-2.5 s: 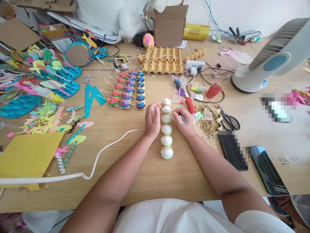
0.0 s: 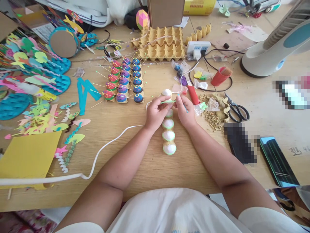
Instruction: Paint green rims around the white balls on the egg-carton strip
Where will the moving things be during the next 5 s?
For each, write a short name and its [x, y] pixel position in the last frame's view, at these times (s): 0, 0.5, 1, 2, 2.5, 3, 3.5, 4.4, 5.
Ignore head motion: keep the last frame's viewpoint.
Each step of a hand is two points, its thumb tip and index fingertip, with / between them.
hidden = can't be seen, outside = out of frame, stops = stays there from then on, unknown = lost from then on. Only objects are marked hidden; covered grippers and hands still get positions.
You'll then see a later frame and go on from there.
left hand: [174, 104]/[170, 98] [171, 102]/[170, 101] [167, 99]/[163, 96] [161, 95]/[158, 94] [163, 96]/[160, 97] [163, 99]/[163, 100] [163, 101]/[163, 102] [160, 102]/[160, 99] [161, 102]/[161, 100]
right hand: [178, 96]/[176, 107] [173, 100]/[174, 105] [179, 94]/[176, 103] [177, 95]/[175, 103] [174, 96]/[175, 104] [171, 98]/[175, 106] stops

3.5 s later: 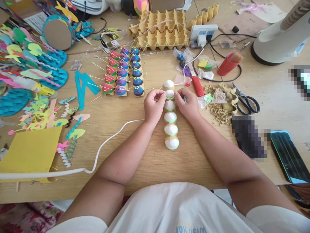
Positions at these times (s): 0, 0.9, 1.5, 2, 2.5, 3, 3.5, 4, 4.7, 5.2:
left hand: [164, 93]/[165, 94] [162, 95]/[162, 91] [162, 95]/[162, 92] [162, 95]/[162, 93] [162, 95]/[162, 93] [161, 95]/[161, 93] [160, 95]/[161, 92] [161, 95]/[161, 92] [157, 97]/[159, 90] [159, 91]/[155, 87]
right hand: [173, 91]/[177, 99] [173, 91]/[178, 98] [173, 92]/[178, 97] [173, 92]/[178, 98] [173, 93]/[178, 97] [175, 91]/[178, 97] [174, 90]/[178, 97] [174, 90]/[178, 96] [176, 95]/[181, 94] [174, 95]/[181, 93]

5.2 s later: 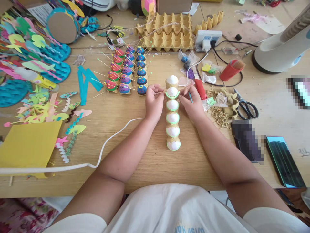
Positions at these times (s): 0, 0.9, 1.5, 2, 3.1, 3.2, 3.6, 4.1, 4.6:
thin teal craft tool: [190, 97] [196, 94] [185, 93] [188, 91] [192, 94] [192, 94] [192, 95] [192, 94] [195, 95]
green clay string: [172, 98] [177, 95] [172, 91] [171, 91] [174, 92] stops
left hand: [162, 91]/[159, 87] [173, 89]/[177, 89] [167, 85]/[169, 87] [167, 83]/[170, 89] [171, 86]/[173, 89] [170, 86]/[173, 89] stops
right hand: [178, 96]/[185, 95] [181, 93]/[189, 92] [185, 92]/[188, 91] [181, 88]/[187, 92] [182, 94]/[183, 95] stops

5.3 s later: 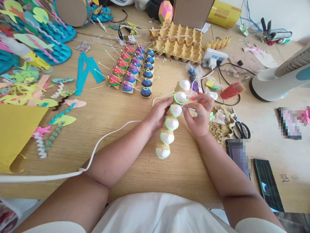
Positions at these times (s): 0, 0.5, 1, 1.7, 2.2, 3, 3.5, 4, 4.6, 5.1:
thin teal craft tool: [194, 111] [198, 105] [199, 105] [198, 106] [199, 105] [196, 105] [197, 105] [196, 104] [197, 107] [198, 105]
right hand: [182, 108]/[184, 106] [185, 104]/[187, 103] [185, 104]/[188, 103] [186, 105]/[188, 104] [186, 105]/[189, 104] [186, 105]/[188, 105] [186, 105]/[188, 105] [185, 105]/[187, 104] [184, 106]/[185, 106] [187, 103]/[187, 106]

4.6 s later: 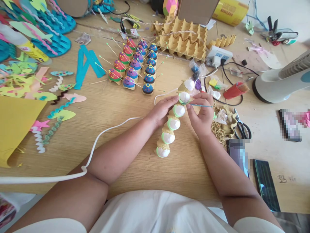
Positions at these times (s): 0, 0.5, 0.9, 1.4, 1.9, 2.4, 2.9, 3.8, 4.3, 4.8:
left hand: [183, 93]/[183, 97] [182, 94]/[182, 98] [181, 91]/[184, 95] [180, 93]/[182, 96] [181, 92]/[183, 95] [181, 94]/[183, 97] [182, 95]/[182, 97] [184, 100]/[182, 100] stops
right hand: [187, 104]/[188, 104] [190, 102]/[190, 105] [192, 101]/[190, 105] [194, 100]/[192, 106] [195, 100]/[193, 107] [193, 99]/[191, 104] [193, 100]/[192, 103] [192, 103]/[192, 106] [193, 104]/[192, 105] [192, 102]/[191, 104]

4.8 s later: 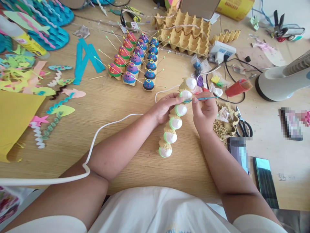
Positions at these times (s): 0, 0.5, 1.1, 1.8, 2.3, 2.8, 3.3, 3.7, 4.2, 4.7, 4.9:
left hand: [187, 96]/[182, 97] [185, 99]/[183, 97] [185, 98]/[183, 97] [184, 97]/[184, 94] [184, 92]/[183, 95] [183, 92]/[183, 94] [183, 90]/[184, 94] [184, 91]/[186, 96] [187, 92]/[186, 99] stops

